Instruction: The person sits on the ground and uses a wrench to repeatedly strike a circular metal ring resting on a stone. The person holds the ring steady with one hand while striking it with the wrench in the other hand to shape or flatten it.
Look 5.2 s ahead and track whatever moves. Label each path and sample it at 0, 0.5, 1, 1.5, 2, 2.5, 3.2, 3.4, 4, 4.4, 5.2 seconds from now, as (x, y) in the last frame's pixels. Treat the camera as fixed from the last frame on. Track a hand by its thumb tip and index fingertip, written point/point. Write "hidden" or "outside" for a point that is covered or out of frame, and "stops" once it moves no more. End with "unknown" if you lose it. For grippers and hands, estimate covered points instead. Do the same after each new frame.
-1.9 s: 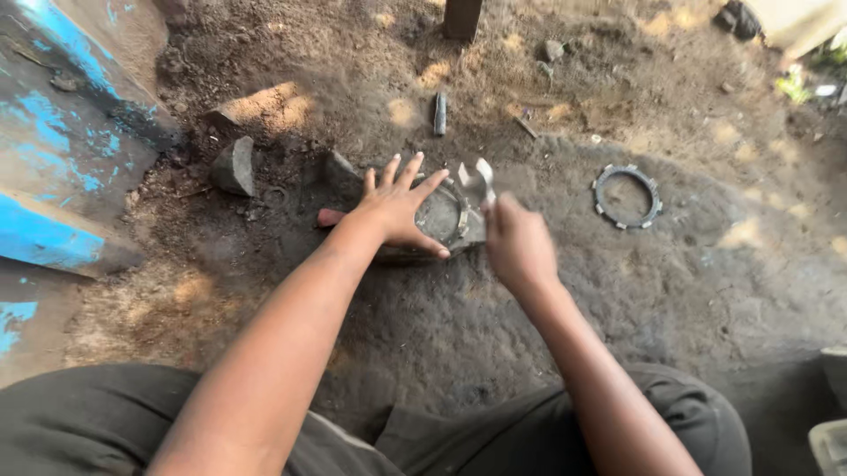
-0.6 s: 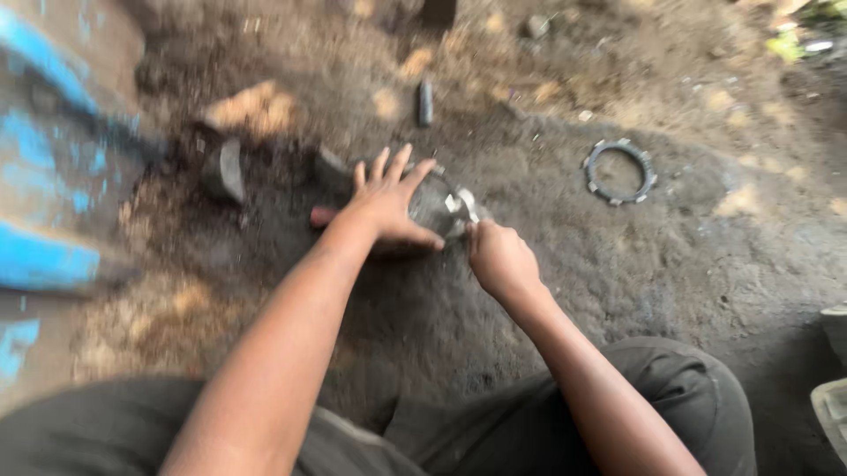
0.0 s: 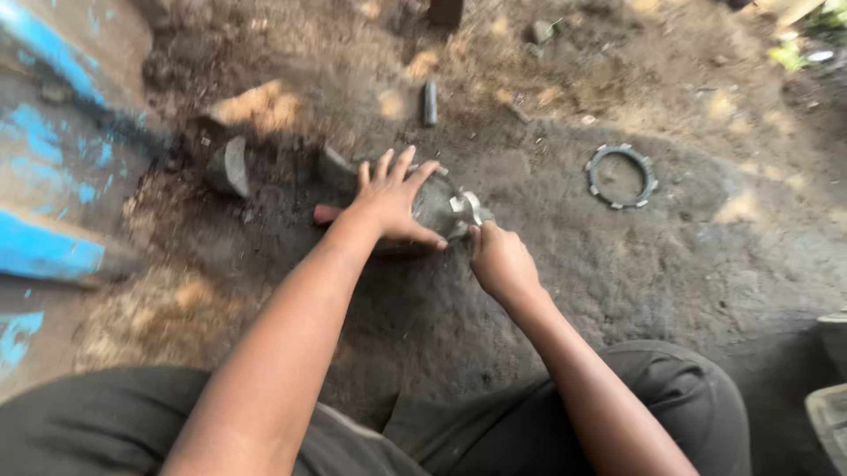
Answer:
silver open-end wrench: (476, 221) (505, 178) (479, 213) (504, 175) (478, 211) (512, 169) (494, 182) (476, 211) (477, 212) (476, 199) (474, 200)
left hand: (441, 249)/(436, 161) (457, 244)/(420, 157) (455, 242)/(419, 156) (457, 246)/(420, 157) (453, 240)/(421, 155) (450, 241)/(416, 157) stops
right hand: (479, 222)/(486, 233) (502, 202)/(501, 210) (484, 223)/(488, 228) (495, 199)/(503, 209) (482, 215)/(492, 223) (496, 195)/(504, 200) (493, 199)/(501, 200) (480, 216)/(491, 221) (482, 205)/(491, 214) stops

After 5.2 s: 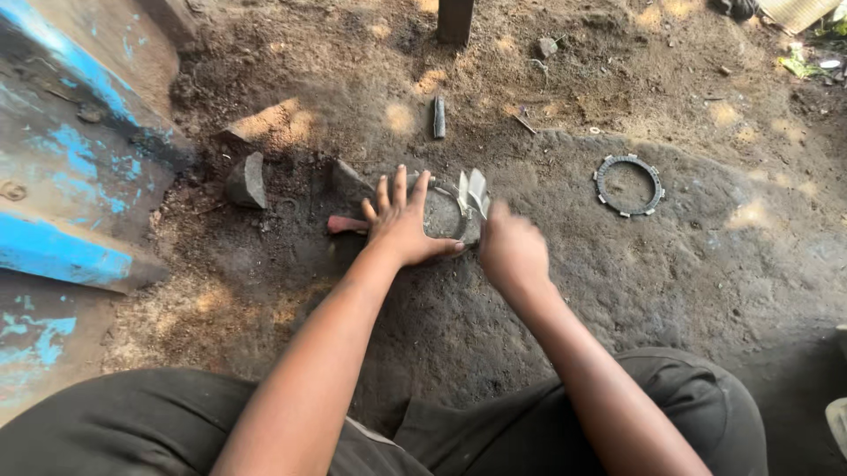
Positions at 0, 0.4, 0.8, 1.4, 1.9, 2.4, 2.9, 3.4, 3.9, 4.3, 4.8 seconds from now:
silver open-end wrench: (483, 210) (484, 218) (495, 195) (520, 177) (518, 195) (507, 195) (487, 229) (504, 193) (484, 228) (499, 190) (533, 200)
left hand: (459, 253)/(422, 171) (456, 252)/(423, 168) (459, 253)/(424, 170) (456, 251)/(425, 166) (440, 262)/(442, 175) stops
right hand: (486, 215)/(498, 224) (483, 221)/(495, 233) (489, 208)/(502, 222) (517, 185)/(525, 204) (513, 218)/(517, 225) (506, 213)/(512, 213) (488, 233)/(503, 239) (502, 209)/(499, 219) (488, 227)/(496, 236) (498, 201)/(492, 205) (526, 198)/(527, 216)

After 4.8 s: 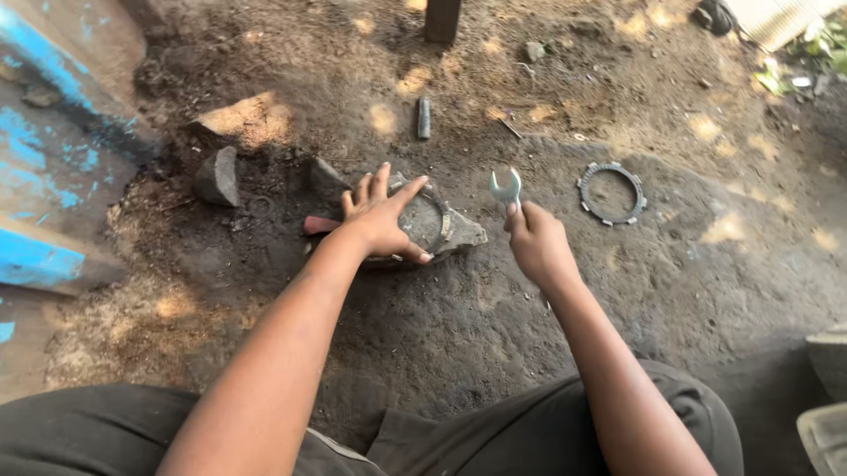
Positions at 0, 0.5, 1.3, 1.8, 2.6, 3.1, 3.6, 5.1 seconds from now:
silver open-end wrench: (516, 205) (488, 220) (490, 193) (471, 236) (505, 194) (476, 214) (474, 229) (512, 194)
right hand: (510, 202)/(510, 221) (484, 224)/(492, 230) (485, 218)/(487, 220) (474, 237)/(482, 239) (495, 203)/(501, 216) (472, 225)/(482, 235) (471, 223)/(481, 243) (507, 202)/(505, 229)

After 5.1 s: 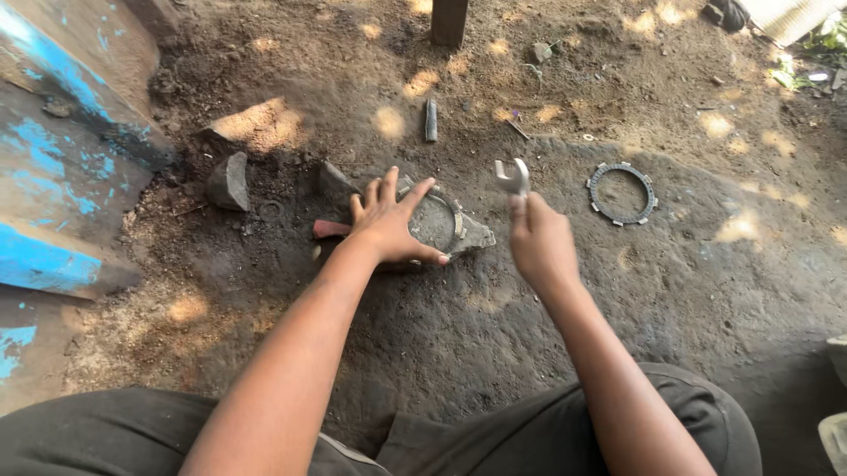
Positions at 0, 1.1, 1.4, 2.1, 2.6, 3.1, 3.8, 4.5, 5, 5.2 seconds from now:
silver open-end wrench: (520, 196) (504, 186) (495, 213) (483, 221) (494, 209) (505, 223) (520, 181) (508, 206) (531, 182) (482, 214)
right hand: (515, 203)/(514, 231) (499, 210)/(504, 219) (494, 229)/(496, 244) (493, 239)/(487, 235) (488, 225)/(504, 239) (501, 226)/(516, 243) (516, 207)/(521, 217) (498, 219)/(503, 242) (519, 201)/(511, 225) (482, 225)/(488, 235)

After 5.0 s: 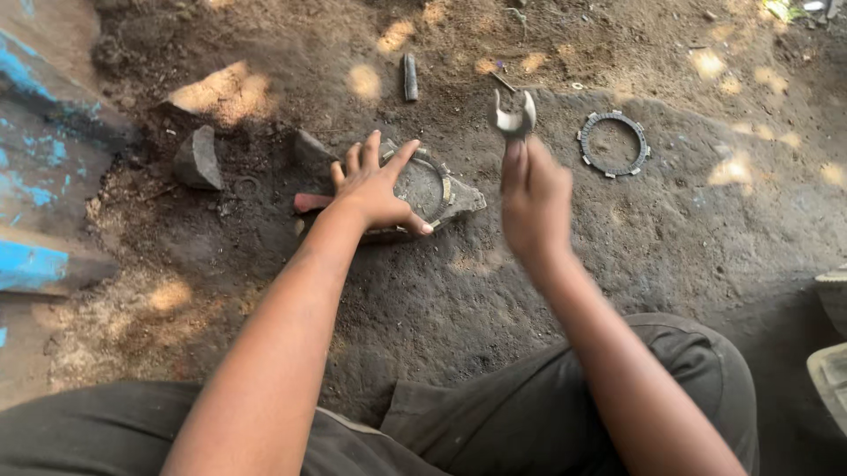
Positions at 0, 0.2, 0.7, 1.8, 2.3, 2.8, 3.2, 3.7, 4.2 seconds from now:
silver open-end wrench: (519, 139) (471, 175) (492, 156) (485, 181) (477, 177) (478, 178) (489, 181) (465, 212) (464, 200)
right hand: (507, 159)/(500, 185) (470, 187)/(478, 198) (486, 169)/(489, 189) (487, 192)/(491, 199) (483, 186)/(488, 199) (476, 188)/(491, 207) (484, 189)/(498, 211) (457, 216)/(473, 226) (455, 198)/(473, 215)

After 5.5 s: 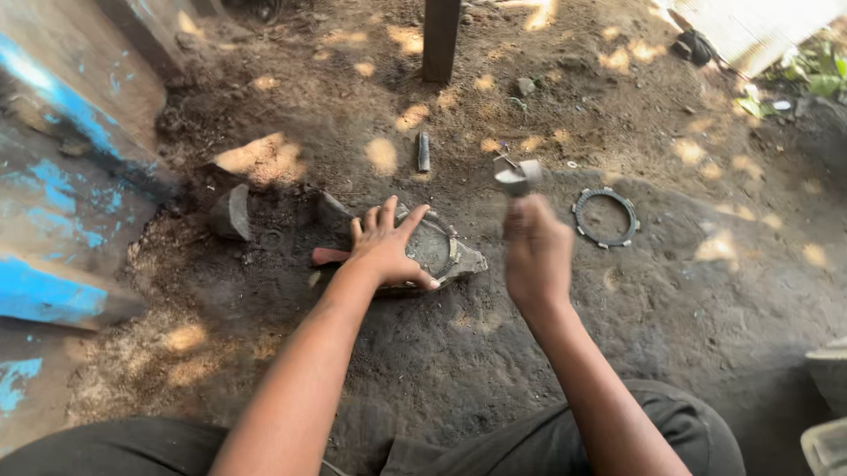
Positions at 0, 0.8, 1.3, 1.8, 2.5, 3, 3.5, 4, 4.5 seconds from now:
silver open-end wrench: (521, 196) (469, 267) (469, 267) (471, 261) (517, 211) (480, 263) (474, 252) (517, 204) (519, 218)
right hand: (515, 213)/(512, 238) (472, 264)/(475, 275) (464, 263)/(472, 277) (474, 260)/(478, 274) (507, 224)/(510, 243) (478, 257)/(492, 273) (475, 263)/(482, 272) (517, 223)/(513, 230) (512, 228)/(513, 237)

